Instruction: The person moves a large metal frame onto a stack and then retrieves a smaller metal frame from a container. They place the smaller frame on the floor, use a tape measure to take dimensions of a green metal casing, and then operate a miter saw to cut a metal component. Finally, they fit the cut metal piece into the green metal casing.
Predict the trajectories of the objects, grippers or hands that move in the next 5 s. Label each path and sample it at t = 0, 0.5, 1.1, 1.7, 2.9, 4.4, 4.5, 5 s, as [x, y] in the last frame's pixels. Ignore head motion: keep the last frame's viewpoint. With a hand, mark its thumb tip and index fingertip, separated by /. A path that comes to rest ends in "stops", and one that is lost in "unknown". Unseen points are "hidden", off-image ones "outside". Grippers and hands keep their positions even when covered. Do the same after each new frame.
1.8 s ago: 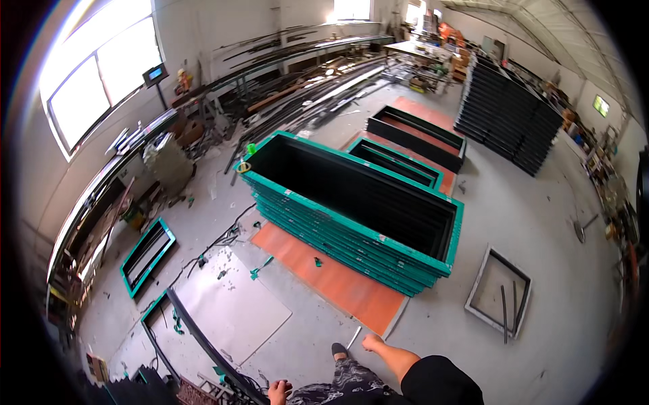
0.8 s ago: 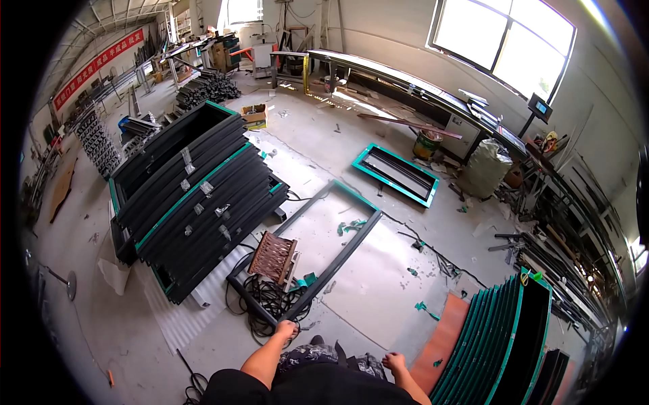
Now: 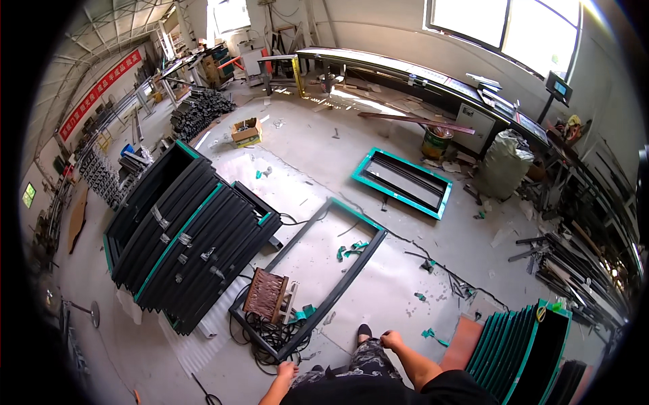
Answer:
left hand: [293, 362]/[296, 364] [306, 366]/[310, 367] [317, 338]/[321, 341] [303, 353]/[307, 354] [335, 330]/[330, 335] [354, 355]/[342, 365] [352, 353]/[343, 363] [351, 351]/[343, 359]
right hand: [381, 338]/[381, 339] [395, 320]/[394, 321] [409, 317]/[409, 318] [370, 311]/[371, 311] [403, 285]/[406, 286] [306, 293]/[301, 290] [301, 288]/[289, 283] [292, 286]/[291, 285]

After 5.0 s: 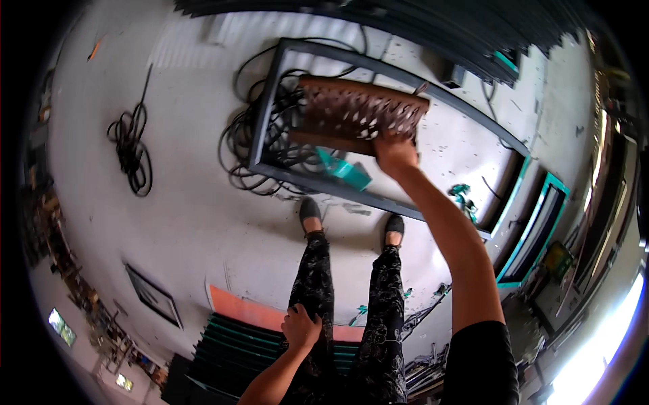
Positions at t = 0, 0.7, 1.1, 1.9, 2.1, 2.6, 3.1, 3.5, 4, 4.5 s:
wooden stool with woven brown seat: [359, 115] [477, 286] [459, 288] stops
large dark metal frame with green film: [390, 136] [390, 136] [390, 136] [382, 155] [381, 169] [379, 182] [350, 198] [293, 154] [201, 95] [158, 84]
left hand: [315, 316]/[297, 306] [316, 303]/[304, 298] [315, 311]/[303, 307] [321, 315]/[308, 305] [322, 314]/[310, 305] [318, 310]/[308, 311] [308, 352]/[308, 350] [295, 351]/[298, 350] [261, 336]/[263, 333] [179, 309]/[183, 307]
right hand: [382, 149]/[380, 143] [471, 297]/[473, 303] [449, 294]/[453, 292] [388, 217]/[397, 209] [398, 240]/[411, 235] [473, 264]/[474, 267] [457, 320]/[461, 309] [349, 348]/[384, 335] [133, 258]/[199, 266] [81, 139]/[117, 164]

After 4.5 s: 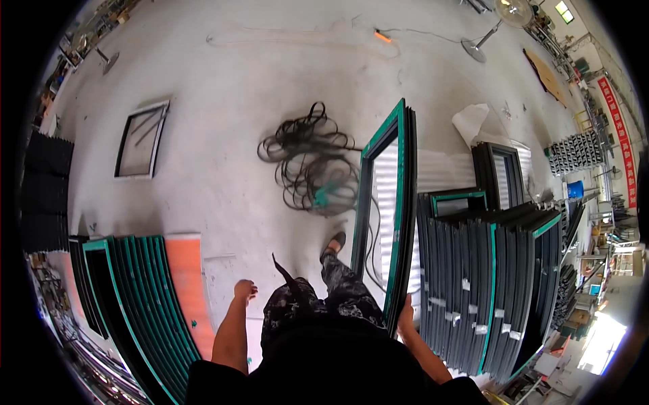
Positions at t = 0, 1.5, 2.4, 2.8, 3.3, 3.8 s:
large dark metal frame with green film: [386, 213] [389, 154] [356, 165] [377, 180] [433, 236] [436, 268]
left hand: [251, 282]/[252, 283] [266, 126]/[267, 128] [396, 84]/[405, 90] [440, 138]/[446, 152] [466, 283]/[463, 303] [422, 316]/[404, 327]
right hand: [409, 295]/[392, 303] [405, 171]/[390, 193] [377, 206]/[362, 220] [379, 261]/[358, 265] [443, 324]/[463, 342] [457, 342]/[476, 370]

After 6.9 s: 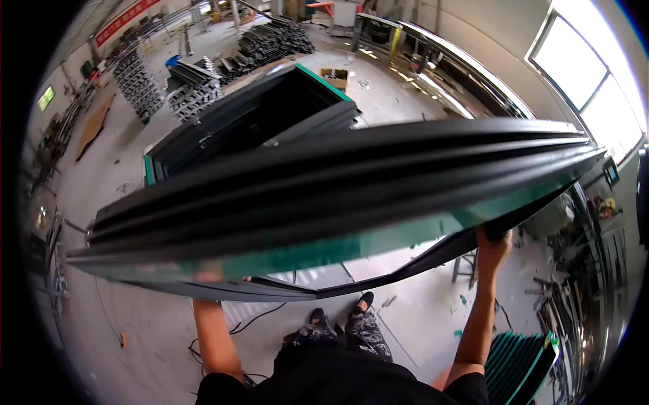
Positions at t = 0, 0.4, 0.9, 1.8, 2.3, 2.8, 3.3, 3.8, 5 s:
large dark metal frame with green film: [330, 223] [303, 199] [271, 171] [301, 160] [301, 160] hidden hidden hidden hidden
left hand: [207, 244]/[239, 272] [166, 238]/[183, 226] [172, 220]/[179, 210] [368, 207]/[371, 213] [373, 187]/[374, 190] [356, 104]/[358, 105] [359, 104]/[361, 105] [359, 71]/[360, 73] [346, 50]/[346, 52]
right hand: [481, 224]/[496, 220] [386, 175]/[401, 169] [350, 144]/[363, 137] [440, 201]/[441, 201] [431, 155]/[427, 156] [429, 130]/[430, 134] [424, 112]/[427, 116] [404, 62]/[404, 64] [368, 31]/[367, 32]

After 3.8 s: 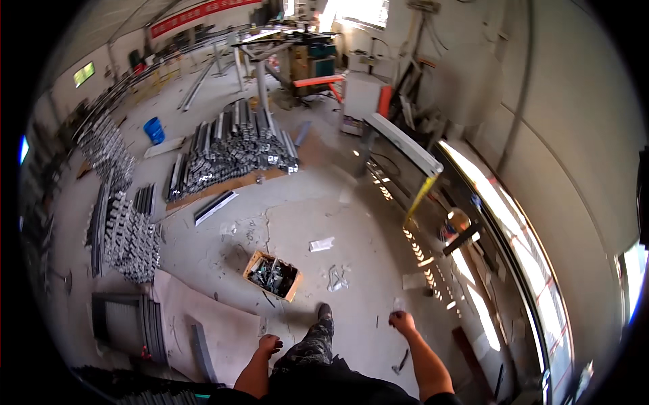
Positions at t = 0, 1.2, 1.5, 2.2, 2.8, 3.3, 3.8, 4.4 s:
small gray metal frame: [408, 83] [408, 83] [408, 83] [408, 83] [408, 83] [408, 83] [404, 80] [391, 76]
left hand: [276, 338]/[278, 339] [290, 240]/[290, 246] [267, 214]/[270, 217] [295, 134]/[295, 138] [327, 100]/[326, 102] [362, 78]/[363, 80] [383, 71]/[384, 74] [392, 60]/[397, 66]
right hand: [390, 318]/[390, 320] [371, 164]/[369, 165] [335, 171]/[337, 174] [348, 120]/[349, 124] [366, 127]/[367, 131] [399, 82]/[400, 85] [410, 74]/[416, 77] [388, 72]/[398, 73]

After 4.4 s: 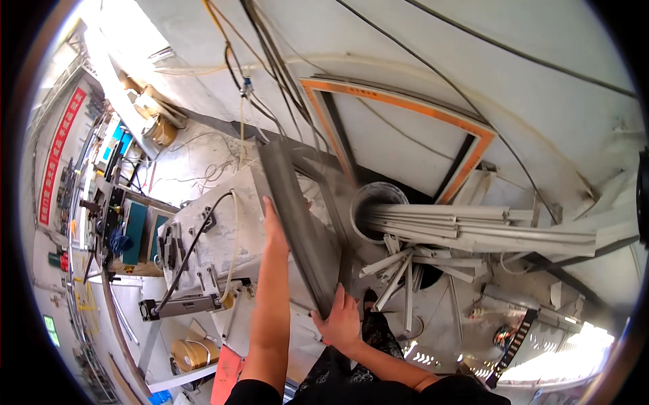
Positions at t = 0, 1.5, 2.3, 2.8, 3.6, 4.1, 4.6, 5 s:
small gray metal frame: [308, 229] outside outside outside outside outside hidden hidden
left hand: [271, 197]/[298, 198] outside outside outside outside outside outside unknown
right hand: [320, 310]/[346, 283] outside outside outside outside unknown

